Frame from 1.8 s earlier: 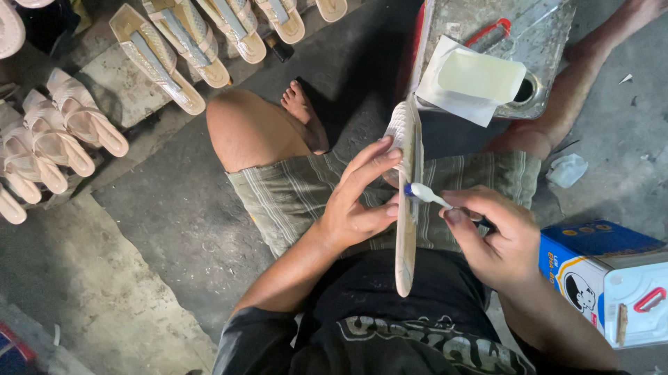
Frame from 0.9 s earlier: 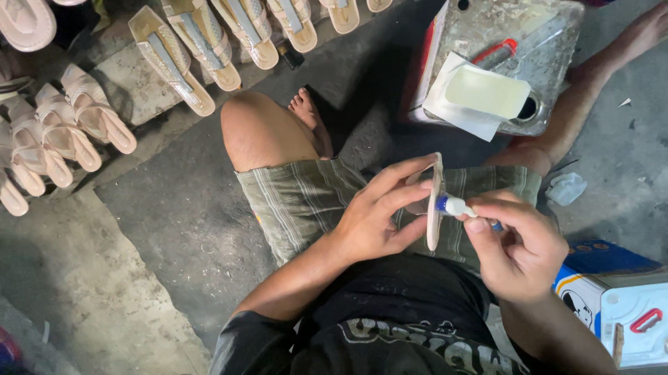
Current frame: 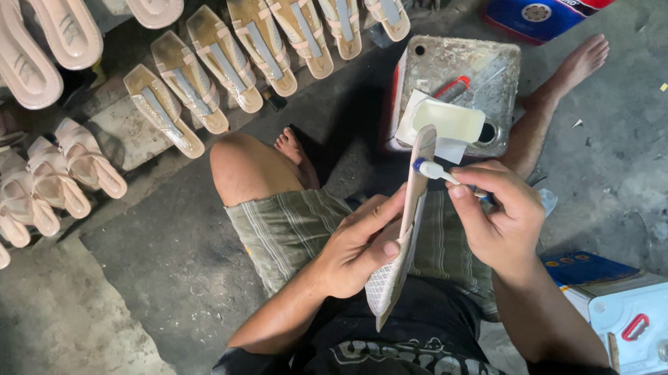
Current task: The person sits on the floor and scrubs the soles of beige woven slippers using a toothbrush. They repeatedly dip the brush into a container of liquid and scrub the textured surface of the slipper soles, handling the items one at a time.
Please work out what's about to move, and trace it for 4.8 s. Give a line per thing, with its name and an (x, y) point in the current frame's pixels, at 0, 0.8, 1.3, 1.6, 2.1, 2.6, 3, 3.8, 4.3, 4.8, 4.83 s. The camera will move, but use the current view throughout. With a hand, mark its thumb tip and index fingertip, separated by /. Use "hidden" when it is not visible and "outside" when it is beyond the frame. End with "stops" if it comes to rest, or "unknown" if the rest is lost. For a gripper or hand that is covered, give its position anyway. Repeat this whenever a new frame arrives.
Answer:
white and blue toothbrush: (449, 177) (437, 213) (468, 119) (494, 157) (429, 204) (436, 205) (417, 238) (421, 260) (421, 236) (474, 143) (474, 141)
beige woven slipper: (403, 231) (413, 221) (387, 212) (387, 201) (407, 204) (413, 210) (407, 194) (410, 194) (410, 194) (394, 220) (393, 219)
left hand: (396, 249)/(406, 188) (381, 227)/(384, 170) (362, 192)/(378, 188) (363, 193)/(374, 190) (385, 208)/(395, 204) (390, 218)/(399, 212) (376, 204)/(388, 201) (374, 199)/(383, 200) (373, 197)/(387, 196) (399, 244)/(360, 191) (398, 244)/(358, 190)
right hand: (455, 185)/(458, 172) (451, 212)/(452, 204) (479, 125)/(476, 120) (498, 154)/(496, 150) (437, 213)/(440, 203) (451, 209)/(453, 202) (425, 239)/(429, 233) (431, 260)/(427, 252) (436, 237)/(437, 230) (463, 191)/(442, 166) (463, 188)/(442, 163)

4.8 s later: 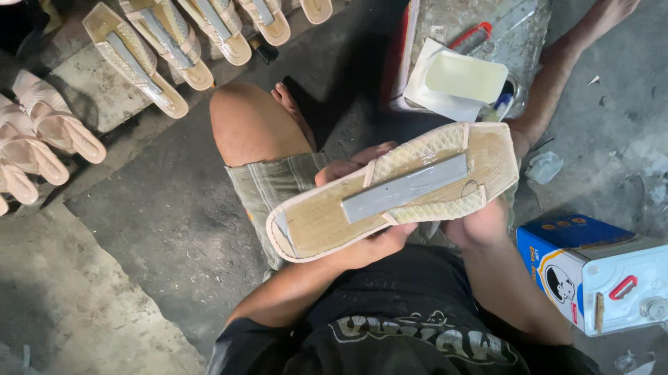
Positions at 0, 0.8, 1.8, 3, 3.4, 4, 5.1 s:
white and blue toothbrush: (499, 108) (371, 59) (255, 154) (387, 154) (506, 226) (545, 148) (483, 220)
beige woven slipper: (395, 191) (352, 147) (128, 94) stops
beige woven slipper with buckle straps: (58, 117) (58, 117) hidden (303, 130) (468, 216) (456, 231) (507, 216)
left hand: (411, 223)/(370, 161) (247, 202)/(191, 152) (94, 110)/(49, 117) (330, 203)/(343, 181) (425, 219)/(417, 134) (429, 248)/(390, 167) (472, 253)/(460, 228)
right hand: (481, 161)/(458, 133) (355, 129)/(340, 99) (248, 185)/(244, 169) (328, 223)/(354, 171) (458, 263)/(488, 242) (552, 154)/(560, 150) (498, 230)/(496, 221)

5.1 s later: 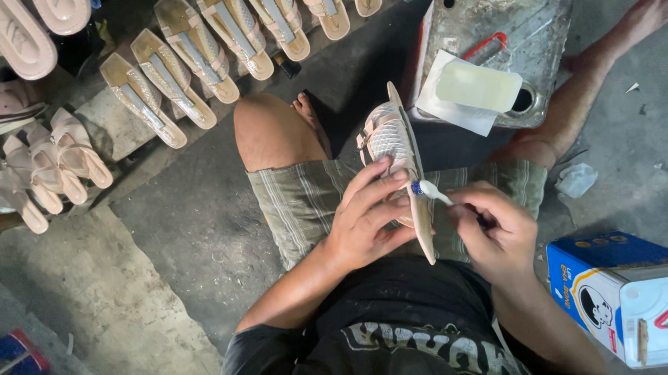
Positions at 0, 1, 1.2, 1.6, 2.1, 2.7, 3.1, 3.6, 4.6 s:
white and blue toothbrush: (443, 198) (447, 209) (443, 228) (442, 221) (456, 214) (463, 232) (501, 92) (511, 136) (446, 208)
beige woven slipper with buckle straps: (402, 167) (419, 194) (414, 199) (416, 207) (421, 226) (421, 251) (400, 218) (397, 219) (415, 251)
left hand: (428, 230)/(403, 200) (432, 258)/(407, 205) (426, 257)/(396, 191) (425, 264)/(392, 184) (424, 273)/(409, 181) (413, 266)/(413, 178) (350, 164)/(397, 168) (359, 174)/(386, 153) (394, 212)/(406, 163)
right hand: (458, 208)/(454, 198) (457, 212)/(461, 204) (452, 226)/(458, 219) (450, 219)/(456, 213) (468, 207)/(478, 201) (477, 220)/(483, 214) (506, 98)/(505, 87) (518, 143)/(517, 131) (457, 207)/(463, 199)

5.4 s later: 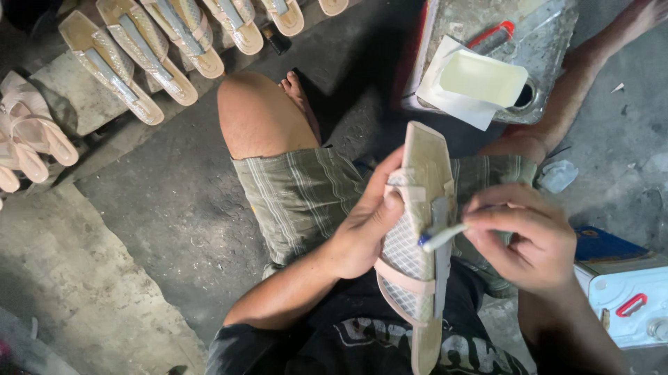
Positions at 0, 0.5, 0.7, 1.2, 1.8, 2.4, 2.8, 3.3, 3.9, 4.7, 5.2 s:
white and blue toothbrush: (456, 229) (525, 222) (523, 242) (488, 220) (517, 97) (485, 181) (487, 176) (471, 199) (453, 224) (452, 238) (457, 226)
beige woven slipper with buckle straps: (421, 245) (413, 187) (402, 155) (415, 125) (401, 160) (442, 180) (442, 181) (435, 154) (420, 147) (408, 137) (414, 142)
left hand: (393, 198)/(410, 149) (360, 138)/(376, 94) (345, 140)/(344, 88) (378, 162)/(444, 152) (374, 165)/(414, 170) (412, 200)/(441, 210) (416, 208)/(442, 224) (408, 198)/(444, 221) (394, 191)/(442, 211) (388, 185)/(434, 199) (392, 185)/(436, 199)
right hand: (467, 225)/(472, 216) (465, 238)/(454, 229) (454, 251)/(464, 228) (436, 228)/(447, 209) (524, 95)/(526, 93) (500, 191)/(502, 180) (503, 181)/(508, 172) (483, 200)/(491, 196) (462, 223)/(472, 219) (466, 235)/(477, 232) (471, 228)/(476, 222)

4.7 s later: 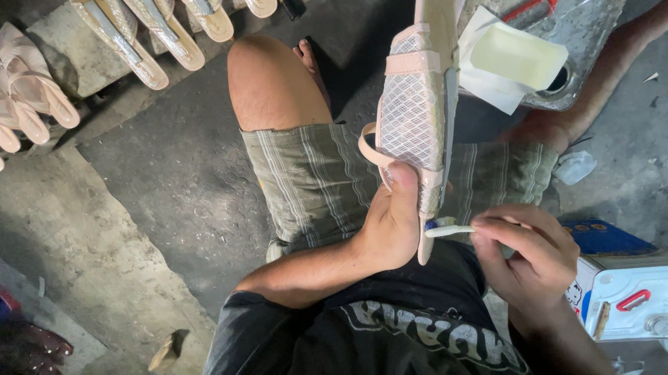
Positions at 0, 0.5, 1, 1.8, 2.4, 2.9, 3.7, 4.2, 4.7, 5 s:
white and blue toothbrush: (460, 229) (466, 217) (479, 268) (541, 81) (519, 150) (469, 196) (502, 165) (516, 164) (520, 174) (619, 143)
beige woven slipper with buckle straps: (420, 120) (425, 125) (416, 122) (431, 144) (420, 139) (432, 136) (465, 177) (468, 205) (461, 204) (449, 195)
left hand: (396, 171)/(444, 187) (401, 171)/(445, 188) (394, 138)/(439, 130) (445, 174)/(412, 100) (419, 182)/(408, 171) (431, 198)/(435, 200) (455, 215)/(458, 148) (468, 220)/(473, 137) (462, 212)/(463, 127) (424, 148)/(441, 135)
right hand: (476, 226)/(488, 223) (481, 219)/(487, 212) (460, 205)/(487, 205) (551, 96)/(566, 73) (531, 166)/(530, 148) (483, 206)/(487, 194) (507, 180)/(515, 167) (525, 173)/(535, 163) (538, 170)/(548, 164) (613, 149)/(612, 132)

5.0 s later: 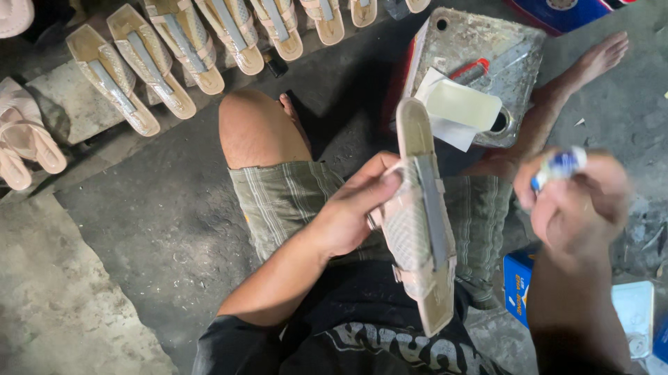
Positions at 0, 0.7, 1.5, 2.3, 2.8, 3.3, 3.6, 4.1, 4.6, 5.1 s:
white and blue toothbrush: (553, 170) (507, 157) (462, 216) (468, 207) (493, 134) (510, 154) (472, 207) (444, 213) (442, 228) (444, 228)
beige woven slipper with buckle straps: (422, 217) (408, 205) (422, 220) (426, 229) (401, 211) (395, 198) (406, 193) (414, 196) (406, 184) (404, 184)
left hand: (398, 175)/(412, 165) (396, 193)/(412, 173) (421, 226)/(433, 203) (420, 225)/(438, 207) (383, 182)/(397, 174) (376, 197)/(390, 176) (387, 183)/(404, 175) (402, 189)/(412, 193) (390, 173)/(406, 174) (390, 173)/(404, 178)
right hand: (550, 175)/(547, 161) (514, 156)/(516, 151) (472, 220)/(478, 211) (480, 209)/(486, 201) (498, 138)/(500, 133) (519, 161)/(520, 155) (481, 215)/(483, 204) (452, 218)/(459, 211) (447, 232)/(455, 225) (453, 230)/(458, 221)

